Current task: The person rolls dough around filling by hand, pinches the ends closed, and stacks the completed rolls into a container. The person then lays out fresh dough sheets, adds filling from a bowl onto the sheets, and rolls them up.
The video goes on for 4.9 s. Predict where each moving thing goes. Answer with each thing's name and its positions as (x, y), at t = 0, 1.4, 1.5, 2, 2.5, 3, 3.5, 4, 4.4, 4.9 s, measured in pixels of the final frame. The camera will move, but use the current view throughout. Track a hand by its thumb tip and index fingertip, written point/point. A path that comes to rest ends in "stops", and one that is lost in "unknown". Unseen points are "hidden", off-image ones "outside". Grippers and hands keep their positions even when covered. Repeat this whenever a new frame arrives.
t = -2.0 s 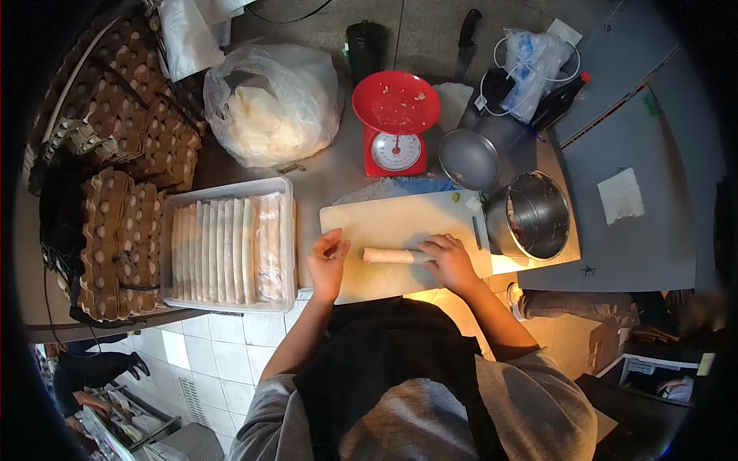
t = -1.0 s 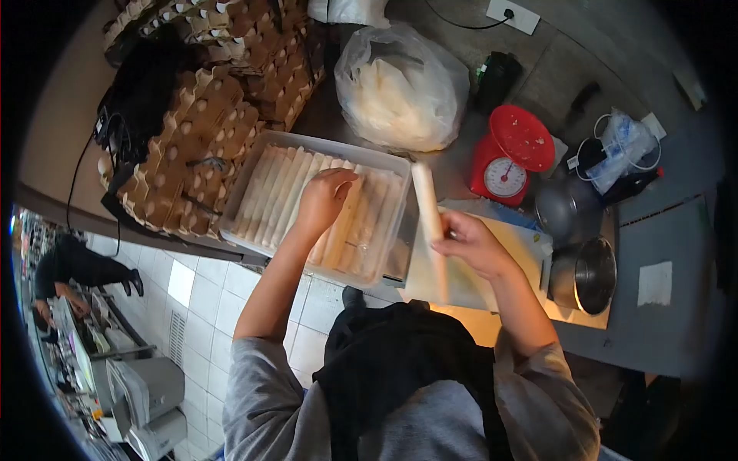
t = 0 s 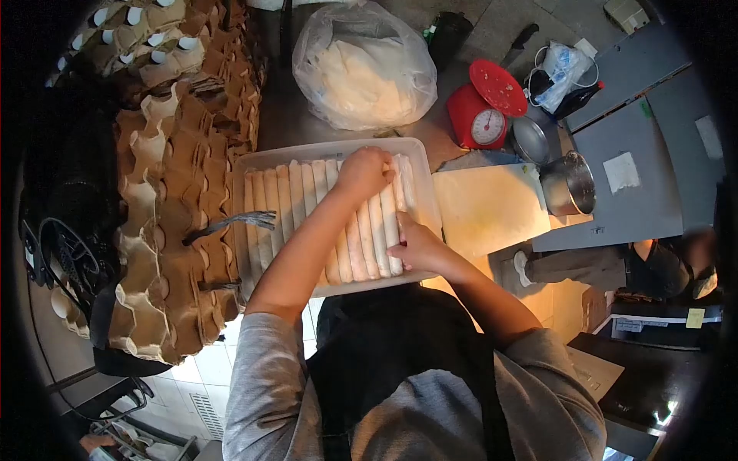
round dough sheet: hidden (500, 128) (522, 161) (512, 211) (536, 201) (492, 207) stops
portion of meat filling: hidden hidden hidden hidden hidden hidden hidden hidden (551, 190) (569, 200)
left hand: (392, 173)/(388, 163) (465, 142)/(459, 138) (493, 176)/(485, 167) (493, 198)/(479, 181) (524, 195)/(505, 162) (468, 218)/(462, 190) (459, 226)/(454, 204) (566, 184)/(556, 168) (567, 168)/(561, 164) (561, 166)/(555, 161)
right hand: (389, 254)/(398, 221) (548, 120)/(549, 106) (566, 150)/(567, 139) (540, 195)/(543, 185) (569, 193)/(565, 170) (528, 201)/(524, 188) (531, 202)/(525, 191) (557, 185)/(553, 192) (550, 171)/(545, 175) (572, 197)/(558, 188)

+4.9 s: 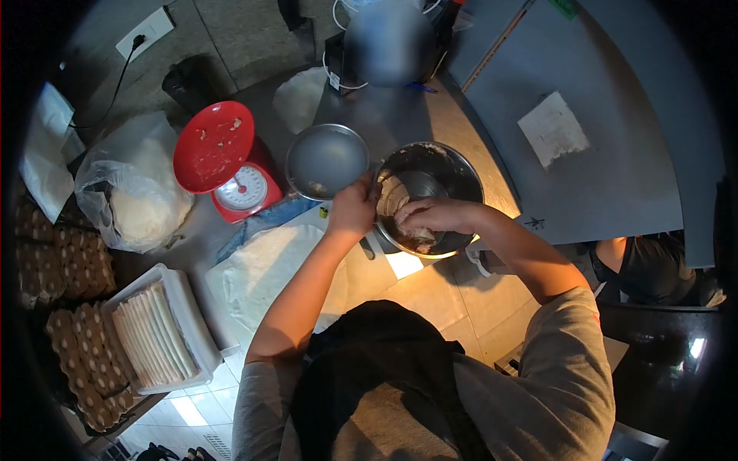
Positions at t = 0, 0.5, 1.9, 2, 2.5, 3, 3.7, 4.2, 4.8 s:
portion of meat filling: (417, 233) (410, 235) (204, 148) (206, 147) (183, 169) (279, 291) (298, 278) (280, 285) (278, 282)
left hand: (377, 186)/(375, 176) (376, 180)/(372, 169) (251, 333)/(231, 313) (251, 333)/(232, 311) (251, 333)/(233, 311) (288, 303)/(267, 266) (301, 289)/(296, 260) (282, 311)/(260, 266) (285, 299)/(275, 269)
right hand: (402, 238)/(392, 219) (417, 266)/(399, 239) (195, 136)/(194, 132) (197, 122)/(195, 116) (194, 182)/(186, 160) (296, 296)/(280, 278) (305, 285)/(301, 278) (412, 207)/(410, 195) (289, 294)/(279, 289)

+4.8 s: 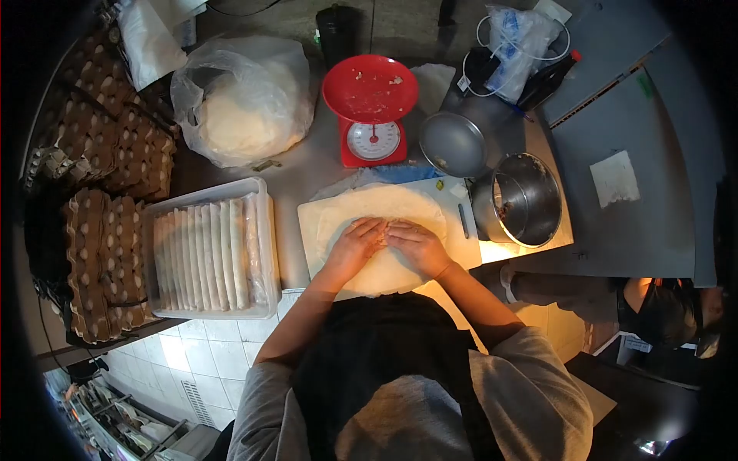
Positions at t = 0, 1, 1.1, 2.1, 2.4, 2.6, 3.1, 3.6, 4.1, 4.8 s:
portion of meat filling: (386, 232) (403, 232) (398, 235) (364, 241) (355, 244) (348, 246) (373, 239) (387, 234) (377, 238) (391, 235)
left hand: (380, 252)/(385, 220) (390, 244)/(394, 224) (379, 249)/(384, 231) (345, 254)/(343, 239) (340, 254)/(339, 237) (331, 250)/(328, 234) (370, 251)/(369, 234) (388, 250)/(389, 228) (411, 241)/(416, 222) (388, 246)/(389, 228)
right hand: (394, 246)/(388, 239) (413, 242)/(409, 220) (417, 243)/(412, 222) (388, 244)/(383, 236) (366, 249)/(365, 241) (355, 248)/(354, 243) (386, 240)/(385, 236) (411, 237)/(411, 228) (425, 238)/(423, 219) (428, 236)/(425, 221)

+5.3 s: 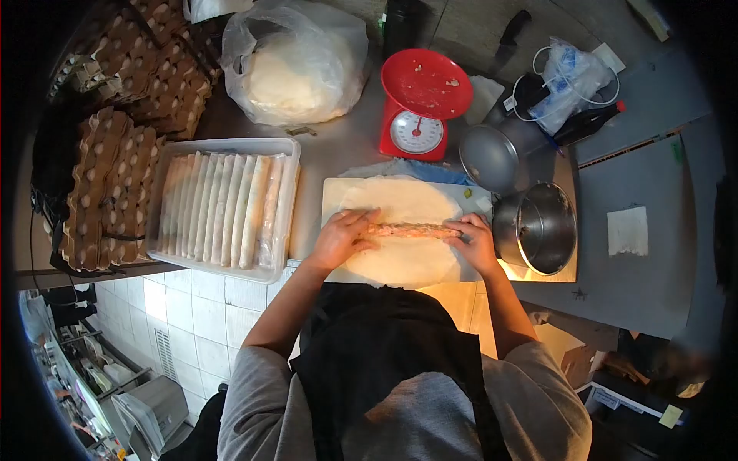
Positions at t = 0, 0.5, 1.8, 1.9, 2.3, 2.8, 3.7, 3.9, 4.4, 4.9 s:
round dough sheet: (399, 230) (399, 230) (399, 230) (399, 230) (401, 234) (401, 215) (404, 212) (403, 213) stops
left hand: (371, 242)/(378, 219) (376, 239)/(380, 225) (376, 239)/(381, 221) (372, 242)/(378, 225) (360, 243)/(361, 214) (368, 282)/(375, 270) (389, 249)/(394, 220) (391, 245)/(395, 218) (395, 247)/(402, 231) (366, 244)/(369, 227)
right hand: (447, 242)/(448, 224) (411, 238)/(410, 230) (446, 242)/(447, 225) (448, 243)/(450, 224) (451, 255)/(455, 229) (444, 214)/(446, 211) (426, 243)/(421, 225) (421, 244)/(415, 225) (414, 247)/(409, 234) (379, 244)/(375, 228)

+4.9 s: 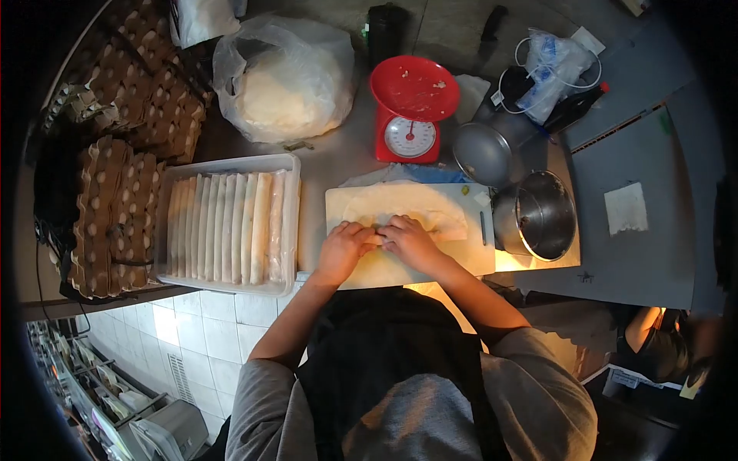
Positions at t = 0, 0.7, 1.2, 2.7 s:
round dough sheet: (399, 217) (408, 227) (406, 230) (403, 233)
left hand: (372, 249)/(373, 233) (396, 249)/(396, 234) (404, 251)/(403, 236) (393, 258)/(394, 241)
right hand: (385, 248)/(379, 233) (442, 248)/(438, 235) (422, 251)/(417, 234) (420, 258)/(415, 240)

